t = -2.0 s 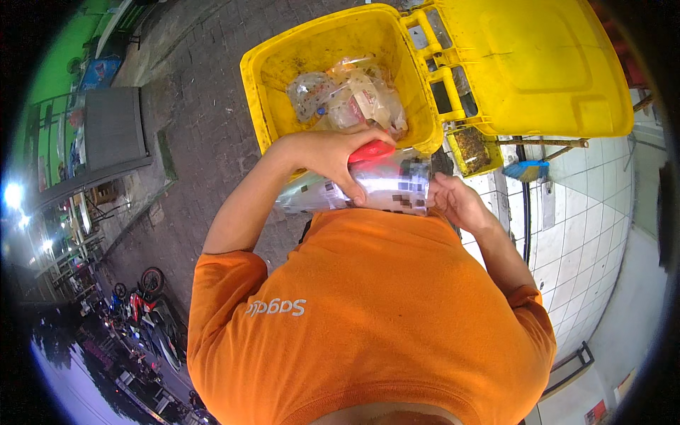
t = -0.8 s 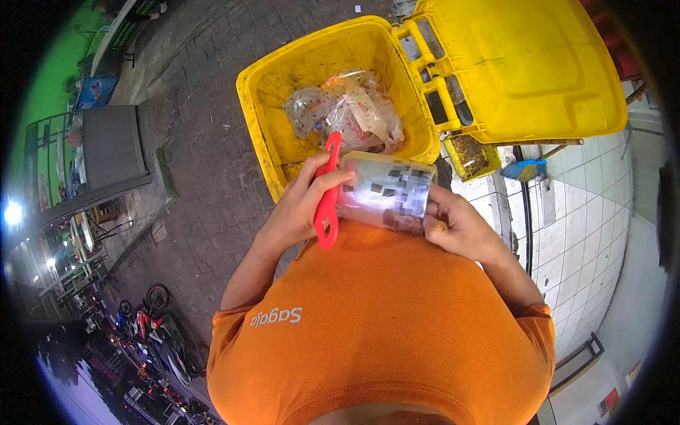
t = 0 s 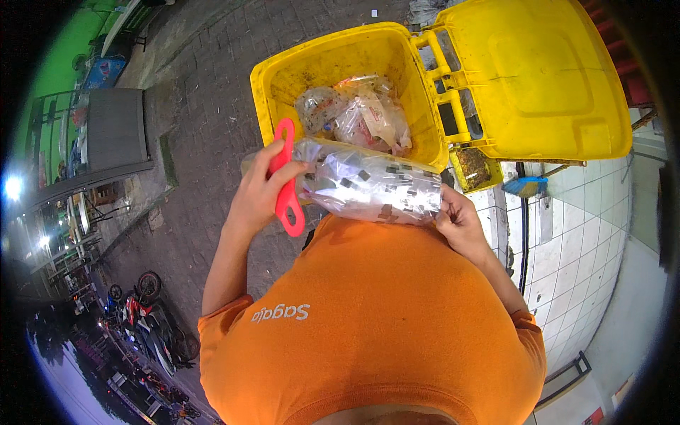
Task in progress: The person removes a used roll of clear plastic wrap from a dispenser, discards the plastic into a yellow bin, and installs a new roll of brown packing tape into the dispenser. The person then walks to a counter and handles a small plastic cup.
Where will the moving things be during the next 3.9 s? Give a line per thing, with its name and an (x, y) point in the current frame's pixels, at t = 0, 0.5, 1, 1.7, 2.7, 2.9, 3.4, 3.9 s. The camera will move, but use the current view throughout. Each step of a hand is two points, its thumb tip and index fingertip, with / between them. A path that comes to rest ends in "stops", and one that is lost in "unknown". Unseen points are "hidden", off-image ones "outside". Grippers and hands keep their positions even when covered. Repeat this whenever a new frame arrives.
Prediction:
roll of clear plastic film: (389, 191) (394, 194) (521, 156) (401, 191) (477, 158) (470, 148) (421, 138) (386, 123)
red plastic roll holder: (286, 178) (276, 88) (268, 89) (337, 191) (244, 106) (326, 111) (364, 140) (303, 124)
loose crumpled clear film: (319, 170) (312, 118) (318, 98) (319, 128) (334, 104) (364, 114) (336, 123) (350, 150)
left hand: (291, 184)/(300, 167) (290, 83)/(270, 71) (286, 95)/(267, 80) (353, 222)/(360, 180) (258, 105)/(253, 86) (333, 127)/(327, 99) (384, 143)/(378, 134) (328, 111)/(323, 103)
right hand: (436, 219)/(420, 191) (419, 209)/(411, 193) (559, 182)/(545, 162) (452, 168)/(433, 169) (524, 158)/(500, 144) (519, 145)/(503, 139) (470, 145)/(445, 132) (447, 127)/(425, 116)

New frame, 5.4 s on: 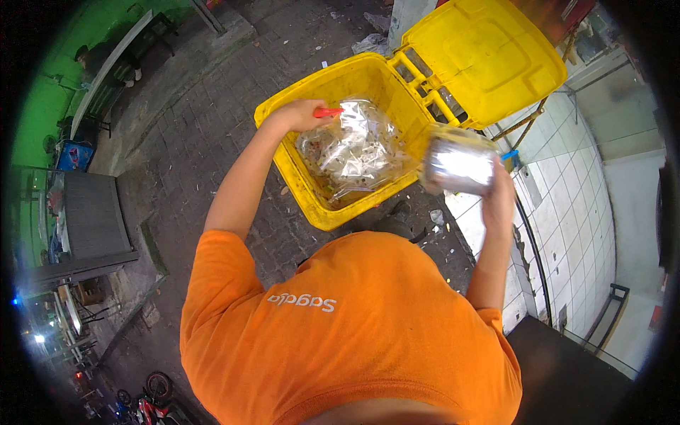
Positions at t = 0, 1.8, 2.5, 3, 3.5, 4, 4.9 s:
roll of clear plastic film: (460, 164) (381, 147) (529, 200) (407, 146) (393, 135) (440, 221) (508, 257)
red plastic roll holder: (327, 113) (301, 121) (285, 88) (353, 147) (296, 138) (298, 94) (279, 89)
loose crumpled clear film: (353, 147) (342, 156) (354, 145) (345, 150) (332, 141) (344, 140) (348, 140)
left hand: (335, 131)/(329, 117) (311, 112)/(307, 106) (294, 90)/(281, 84) (378, 147)/(374, 140) (301, 119)/(301, 114) (303, 77)/(302, 76) (293, 80)/(294, 92)
right hand: (499, 160)/(486, 159) (424, 147)/(409, 144) (559, 211)/(548, 206) (444, 147)/(429, 144) (433, 134)/(415, 131) (454, 189)/(447, 204) (539, 223)/(530, 226)

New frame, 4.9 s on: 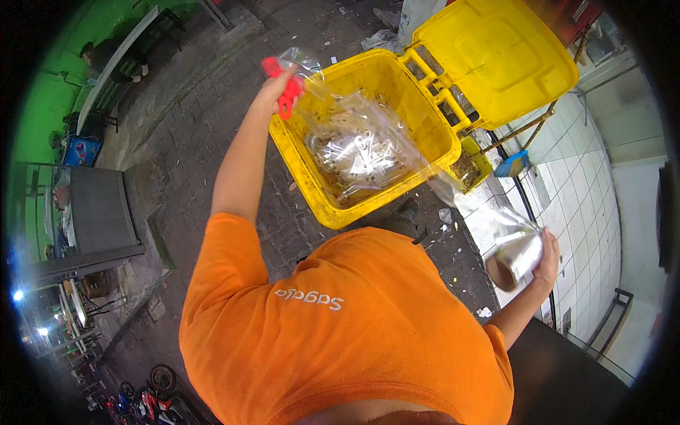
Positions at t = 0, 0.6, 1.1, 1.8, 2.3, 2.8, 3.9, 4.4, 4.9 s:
roll of clear plastic film: (515, 259) (409, 121) (338, 114) (364, 136) (372, 115) (385, 121) (345, 119) (327, 119) (335, 116)
red plastic roll holder: (286, 86) (354, 136) (290, 145) (322, 157) (330, 138) (312, 190) (332, 169) (321, 157) (331, 156)
loose crumpled clear film: (356, 138) (343, 177) (343, 177) (343, 177) (343, 177) (343, 177) (334, 182) (349, 172) (348, 177)
left hand: (299, 77)/(301, 88) (376, 140)/(373, 128) (310, 122)/(309, 115) (324, 137)/(325, 131) (347, 131)/(342, 124) (308, 163)/(312, 155) (346, 143)/(339, 151) (345, 146)/(332, 149) (354, 148)/(340, 150)
right hand: (547, 226)/(538, 227) (451, 116)/(437, 125) (382, 109)/(364, 108) (367, 168)/(366, 146) (365, 150)/(362, 136) (427, 113)/(408, 107) (365, 92)/(372, 97) (359, 87)/(365, 95) (370, 80)/(374, 90)

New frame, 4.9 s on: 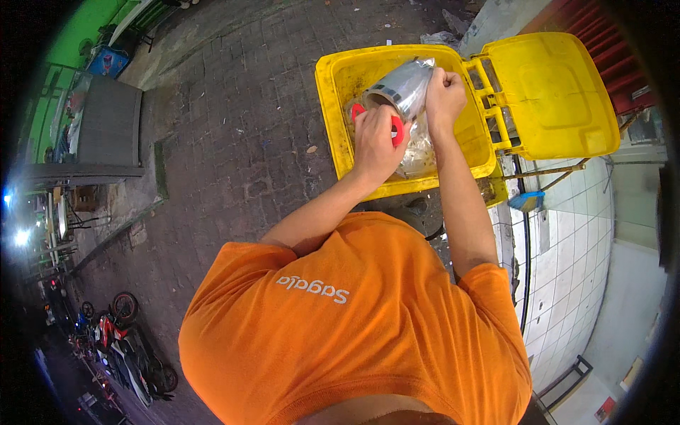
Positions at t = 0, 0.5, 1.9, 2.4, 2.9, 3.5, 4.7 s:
roll of clear plastic film: (398, 90) (415, 93) (406, 97) (347, 97) (386, 132) (361, 112) (361, 107)
red plastic roll holder: (385, 126) (380, 138) (360, 148) (310, 147) (328, 156) (324, 163) (330, 134)
loose crumpled clear film: (412, 149) (415, 145) (420, 148) (409, 132) (422, 113) (420, 134) (420, 124)
left hand: (409, 126)/(396, 123) (407, 125)/(401, 122) (355, 96)/(371, 97) (305, 98)/(315, 104) (337, 106)/(348, 109) (319, 115)/(331, 120) (352, 117)/(341, 115)
right hand: (441, 71)/(440, 81) (462, 52)/(455, 79) (518, 67)/(504, 69) (530, 87)/(517, 91) (401, 134)/(401, 99) (496, 117)/(484, 121) (378, 126)/(406, 102)

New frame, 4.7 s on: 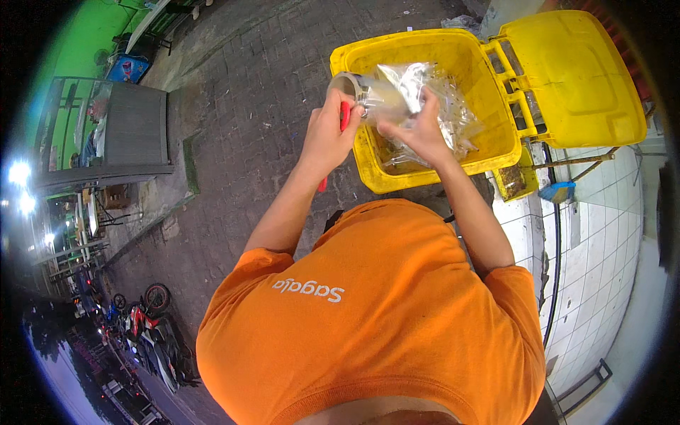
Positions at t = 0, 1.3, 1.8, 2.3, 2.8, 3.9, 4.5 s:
roll of clear plastic film: (370, 98) (331, 118) (371, 161) (366, 179) (334, 146) (369, 163) (331, 114)
red plastic roll holder: (340, 127) (308, 182) (314, 165) (314, 189) (296, 181) (291, 195) (295, 164)
loose crumpled clear film: (433, 112) (423, 116) (421, 115) (421, 115) (413, 116) (429, 108) (415, 115)
left hand: (362, 108)/(350, 107) (300, 127)/(309, 123) (349, 154)/(329, 158) (352, 148)/(355, 160) (300, 130)/(313, 135) (329, 141)/(333, 146) (290, 111)/(301, 117)
right hand: (391, 116)/(421, 88) (522, 49)/(509, 52) (391, 102)/(385, 85) (392, 182)/(387, 166) (456, 134)/(452, 128) (398, 103)/(363, 89) (432, 114)/(423, 117)

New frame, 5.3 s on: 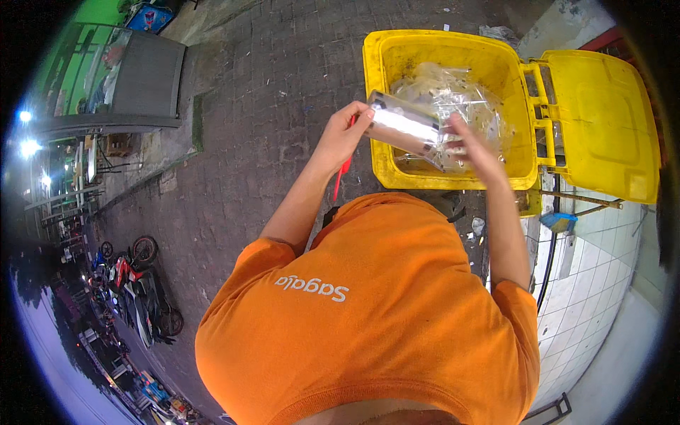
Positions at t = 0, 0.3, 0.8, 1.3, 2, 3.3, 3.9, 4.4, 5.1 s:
roll of clear plastic film: (404, 124) (415, 120) (418, 114) (413, 117) (420, 120) (450, 107) (446, 154) (446, 173) (439, 178)
red plastic roll holder: (345, 159) (360, 171) (368, 167) (364, 158) (366, 170) (374, 184) (332, 158) (390, 158) (377, 130)
left hand: (374, 115)/(378, 117) (397, 122)/(402, 122) (396, 118)/(398, 126) (393, 113)/(393, 117) (389, 123)/(401, 124) (410, 132)/(420, 131) (395, 123)/(400, 102) (454, 132)/(454, 124) (454, 112)/(441, 115)
right hand: (455, 116)/(457, 119) (442, 118)/(438, 113) (441, 127)/(448, 127) (449, 125)/(451, 126) (455, 130)/(457, 137) (507, 85)/(495, 109) (496, 103)/(486, 130) (483, 110)/(479, 133) (475, 102)/(468, 136)

